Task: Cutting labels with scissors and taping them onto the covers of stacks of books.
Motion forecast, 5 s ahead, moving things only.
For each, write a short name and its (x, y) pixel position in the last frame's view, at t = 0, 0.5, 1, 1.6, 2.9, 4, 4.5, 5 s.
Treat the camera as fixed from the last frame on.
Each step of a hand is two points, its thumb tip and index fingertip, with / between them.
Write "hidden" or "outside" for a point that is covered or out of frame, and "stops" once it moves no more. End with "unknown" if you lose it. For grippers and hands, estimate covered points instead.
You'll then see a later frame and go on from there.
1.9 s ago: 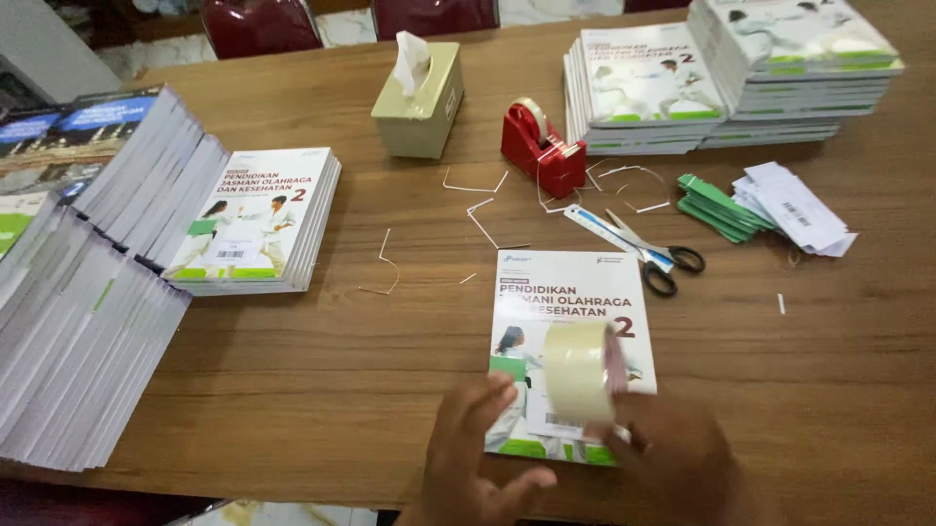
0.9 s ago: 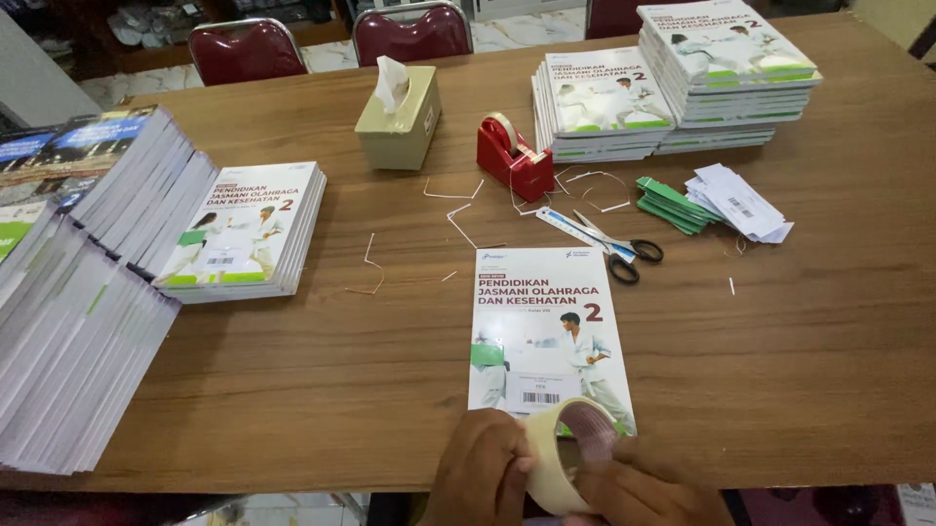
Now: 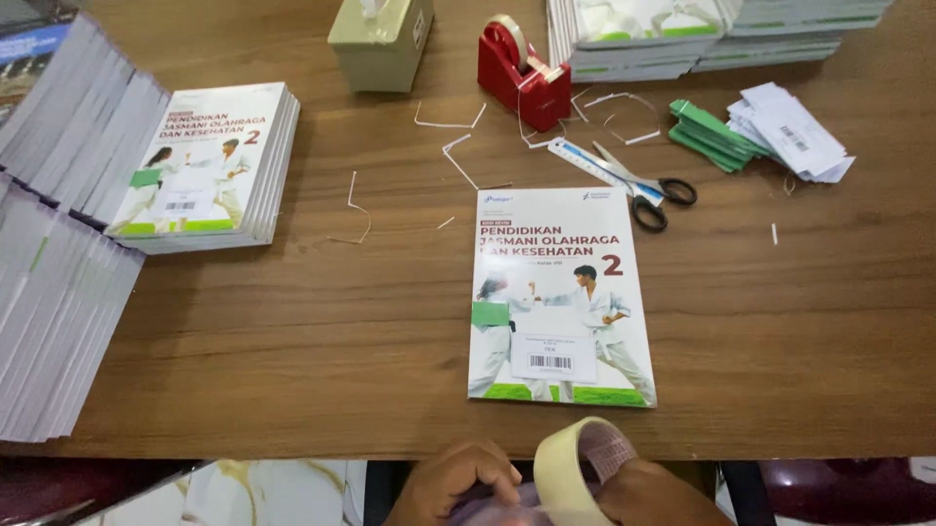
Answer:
roll of clear packing tape: (582, 470) (560, 484) (580, 491) (575, 488) (606, 479) (659, 385) (652, 361) (648, 362)
left hand: (515, 511)/(503, 499) (496, 500)/(497, 502) (512, 511)/(509, 512) (505, 512)/(504, 519) (511, 447)/(516, 430) (495, 365)/(499, 356) (498, 352)/(492, 355) (496, 362)/(493, 357)

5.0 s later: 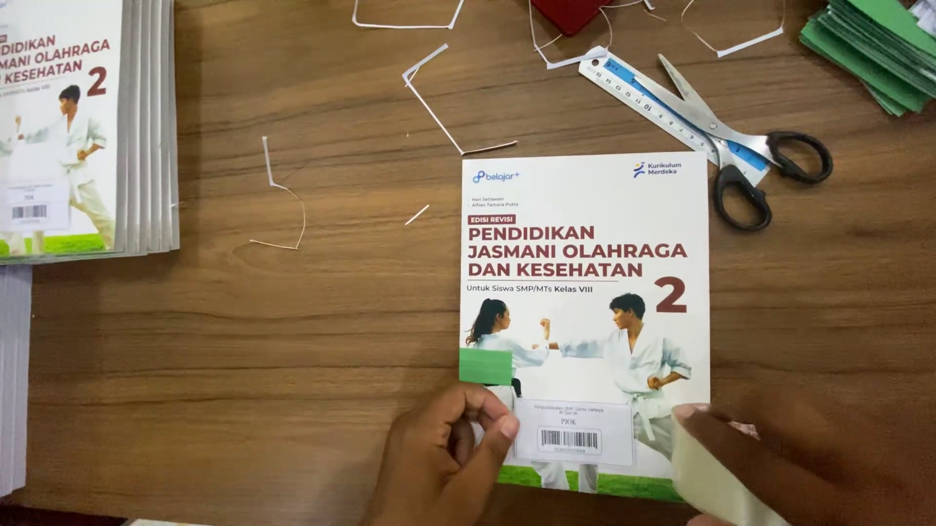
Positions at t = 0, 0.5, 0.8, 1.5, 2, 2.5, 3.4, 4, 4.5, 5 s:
roll of clear packing tape: (727, 465) (705, 438) (696, 430) hidden hidden hidden (768, 454) (760, 479) (750, 511) (793, 496)
left hand: (509, 433)/(505, 422) (516, 430)/(489, 383) (517, 429)/(490, 386) (517, 429)/(493, 398) (516, 434)/(490, 412) (516, 432)/(492, 420) (511, 432)/(518, 409) outside/(574, 405) outside/(607, 428) (692, 506)/(716, 424)
right hand: outside/(678, 425) (716, 503)/(675, 479) (704, 497)/(674, 481) (702, 502)/(655, 470) (691, 520)/(656, 471) outside/(654, 470) (651, 519)/(660, 477) outside/(675, 468) outside/(675, 437) outside/(796, 382)

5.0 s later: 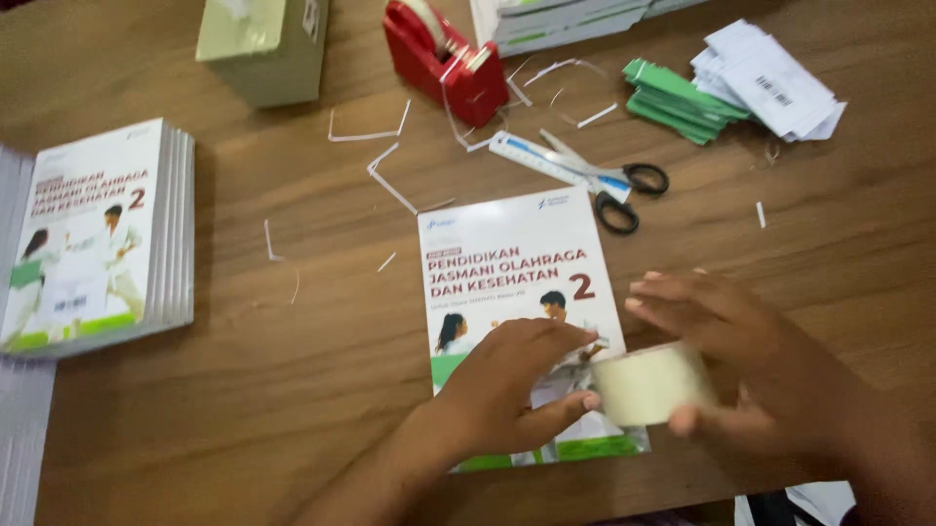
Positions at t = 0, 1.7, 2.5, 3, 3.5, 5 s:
roll of clear packing tape: (652, 384) (658, 370) (650, 367) stops
black-handled scissors: (604, 175) (638, 496) (610, 472) stops
left hand: (586, 407)/(591, 344) (589, 367)/(604, 356) (583, 361)/(597, 353) (585, 360)/(595, 353) (584, 359)/(596, 354) (584, 351)/(598, 347)
right hand: (663, 418)/(633, 304) outside (604, 523)/outside outside outside outside

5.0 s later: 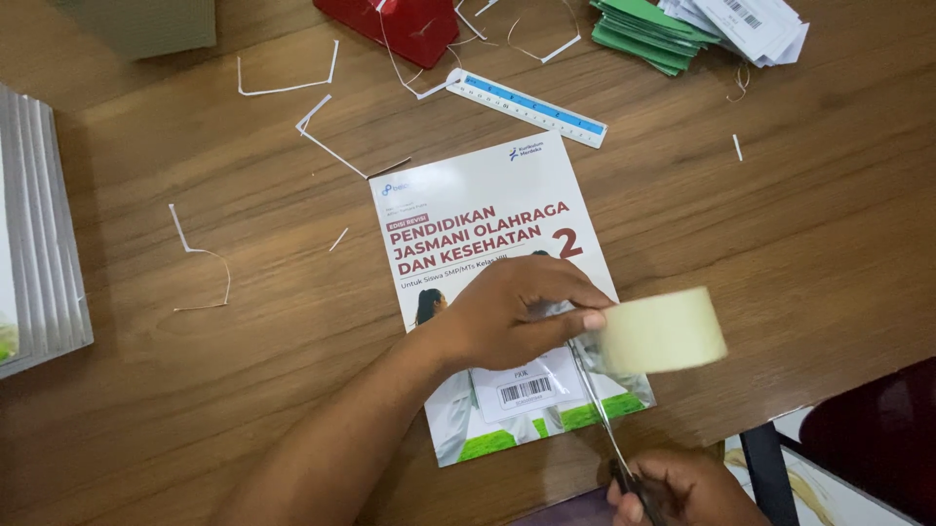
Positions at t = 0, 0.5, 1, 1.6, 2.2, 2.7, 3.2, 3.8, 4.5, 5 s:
roll of clear packing tape: (661, 330) (652, 243) (721, 202) (722, 218) stops
black-handled scissors: (611, 438) (686, 427) (783, 242) (775, 247) stops
left hand: (593, 327)/(605, 318) (602, 284)/(609, 272) (712, 252)/(746, 223) (513, 386)/(522, 341) (550, 486)/(506, 404) (579, 494)/(513, 390) (644, 507)/(579, 365) (532, 472)/(481, 362) (535, 465)/(496, 413) (544, 480)/(497, 428)
right hand: (619, 506)/(620, 510) (698, 472)/(658, 440) (793, 311)/(823, 285) (754, 341)/(789, 291) outside/(519, 402) (588, 466)/(616, 358) (581, 453)/(615, 344) (590, 455)/(614, 347) (606, 453)/(627, 426) (696, 326)/(730, 285)

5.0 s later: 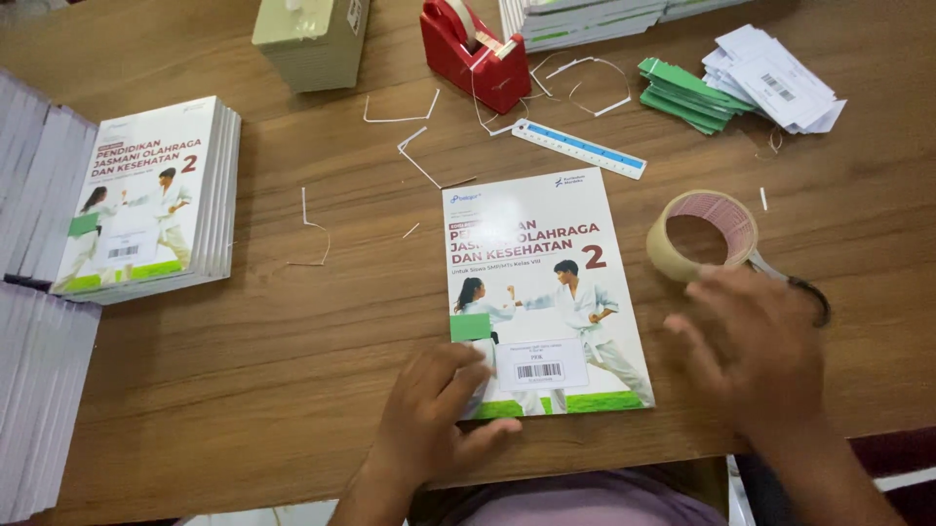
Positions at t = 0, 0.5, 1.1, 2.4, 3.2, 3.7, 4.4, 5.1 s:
roll of clear packing tape: (702, 235) (640, 282) (581, 521) outside (619, 498) (590, 486) (598, 446) (602, 357)
left hand: (520, 420)/(490, 369) (500, 394)/(451, 318) outside/(547, 427) outside outside (472, 459)/(453, 433) (460, 405)/(463, 409) (474, 359)/(477, 355)
right hand: (673, 322)/(700, 288) (663, 350)/(675, 318) outside outside (594, 512)/(620, 503) outside/(595, 469) (638, 446)/(639, 459) (648, 408)/(624, 328)

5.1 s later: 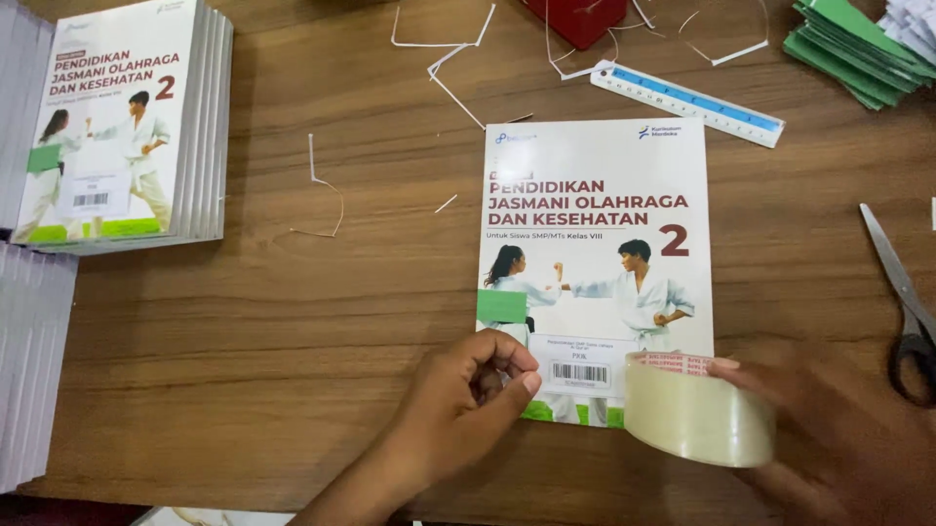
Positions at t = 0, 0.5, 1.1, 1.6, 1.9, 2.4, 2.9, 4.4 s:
roll of clear packing tape: (699, 408) (686, 404) (671, 395) (670, 390) (669, 394) (673, 396) (675, 397) (743, 398)
left hand: (531, 384)/(533, 377) (525, 381)/(511, 317) (529, 376)/(510, 322) (532, 379)/(514, 333) (531, 382)/(515, 336) (534, 386)/(518, 343) (530, 384)/(538, 362) (697, 510)/(606, 348)
right hand: (735, 457)/(724, 362) (703, 478)/(700, 353) (677, 496)/(681, 363) (674, 494)/(667, 364) (660, 481)/(665, 364) (667, 487)/(672, 369) (677, 498)/(677, 369) (739, 493)/(732, 328)

